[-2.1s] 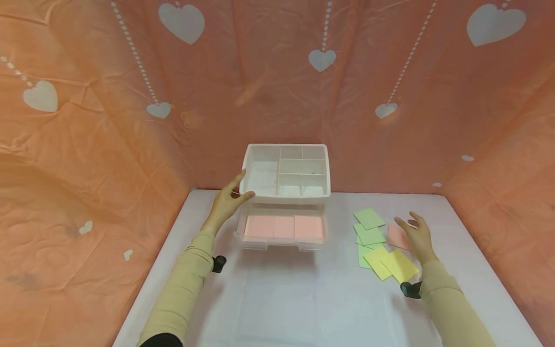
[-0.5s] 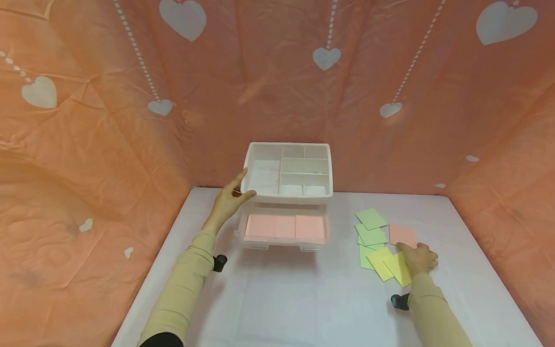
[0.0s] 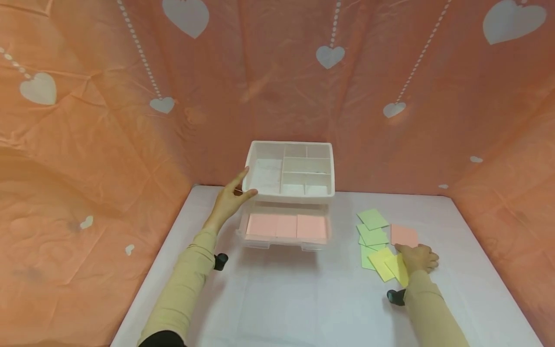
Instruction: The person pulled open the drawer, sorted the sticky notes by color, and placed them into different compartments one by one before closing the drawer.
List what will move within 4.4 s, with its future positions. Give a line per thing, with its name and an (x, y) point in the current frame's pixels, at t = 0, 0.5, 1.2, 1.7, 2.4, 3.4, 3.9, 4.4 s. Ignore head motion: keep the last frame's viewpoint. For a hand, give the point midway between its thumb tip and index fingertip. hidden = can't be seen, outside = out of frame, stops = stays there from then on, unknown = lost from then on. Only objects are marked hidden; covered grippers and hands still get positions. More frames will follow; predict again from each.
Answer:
pink sticky note pad: (404, 236) (405, 236) (409, 224) (402, 203) (362, 184) (289, 211) (284, 224) (284, 226)
right hand: (407, 247) (415, 246) (421, 228) (417, 206) (380, 185) (301, 202) (293, 214) (294, 213)

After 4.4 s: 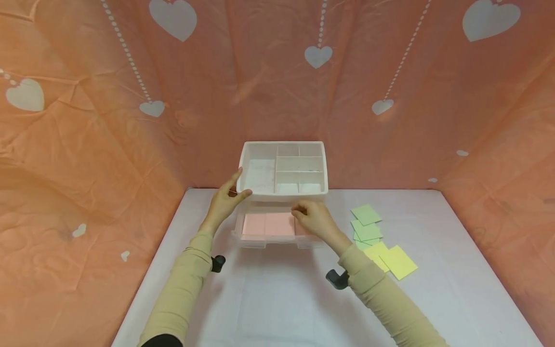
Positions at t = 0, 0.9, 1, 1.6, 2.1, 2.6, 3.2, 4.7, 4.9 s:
clear plastic drawer: (280, 228) (280, 228) (280, 228) (280, 227) (281, 222) (282, 209) (284, 203) stops
right hand: (288, 212) (281, 236) (281, 241) (276, 253) (275, 241) (276, 222) (275, 215) (281, 225) (281, 226)

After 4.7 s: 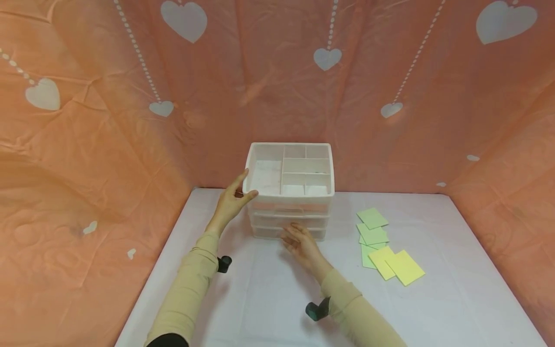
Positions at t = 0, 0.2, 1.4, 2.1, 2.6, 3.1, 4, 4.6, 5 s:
clear plastic drawer: (289, 221) (289, 221) (285, 246) (286, 249) stops
right hand: (286, 226) (286, 228) (283, 262) (283, 270) (277, 274) (319, 230) (390, 232) (408, 251) (409, 261)

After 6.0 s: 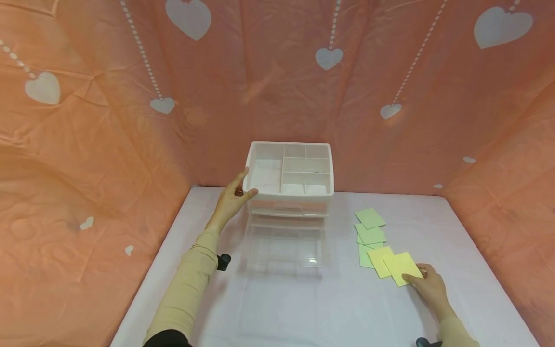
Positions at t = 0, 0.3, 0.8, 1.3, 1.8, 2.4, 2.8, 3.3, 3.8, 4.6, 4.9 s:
yellow sticky note pad: (402, 269) (403, 270) (404, 266) (395, 250) (372, 233) (329, 223) (300, 222) (278, 232) (264, 241) stops
right hand: (408, 270) (416, 274) (416, 269) (410, 253) (386, 235) (342, 219) (314, 215) (288, 221) (273, 229) stops

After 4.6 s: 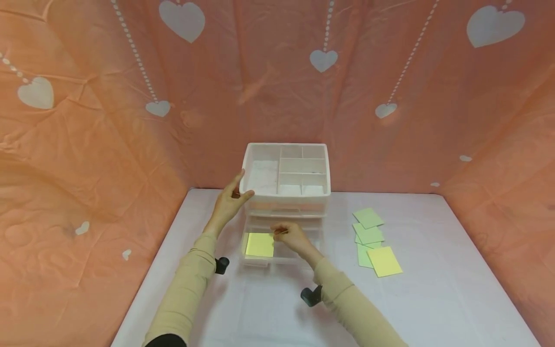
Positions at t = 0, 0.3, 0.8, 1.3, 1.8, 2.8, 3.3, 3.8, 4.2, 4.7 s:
yellow sticky note pad: (384, 261) (384, 261) (384, 261) (384, 261) (384, 261) (384, 261) (383, 261) (386, 260) (385, 256) (384, 246)
right hand: (268, 234) (268, 233) (282, 223) (324, 219) (363, 229) (393, 257) (390, 264) (391, 261) (392, 256) (395, 246)

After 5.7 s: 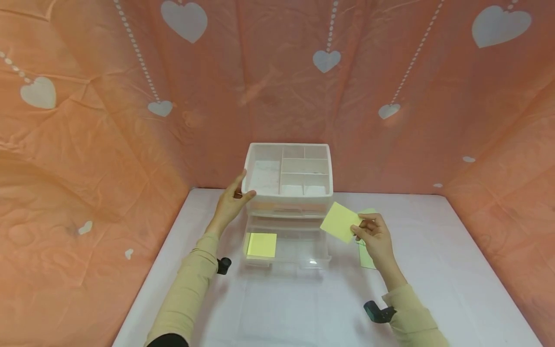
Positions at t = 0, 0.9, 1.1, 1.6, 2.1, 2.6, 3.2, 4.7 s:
yellow sticky note pad: (341, 223) (291, 232) (287, 239) (289, 245) stops
right hand: (351, 222) (297, 227) (292, 232) (294, 241) (296, 237) (291, 235) (281, 242) (273, 266)

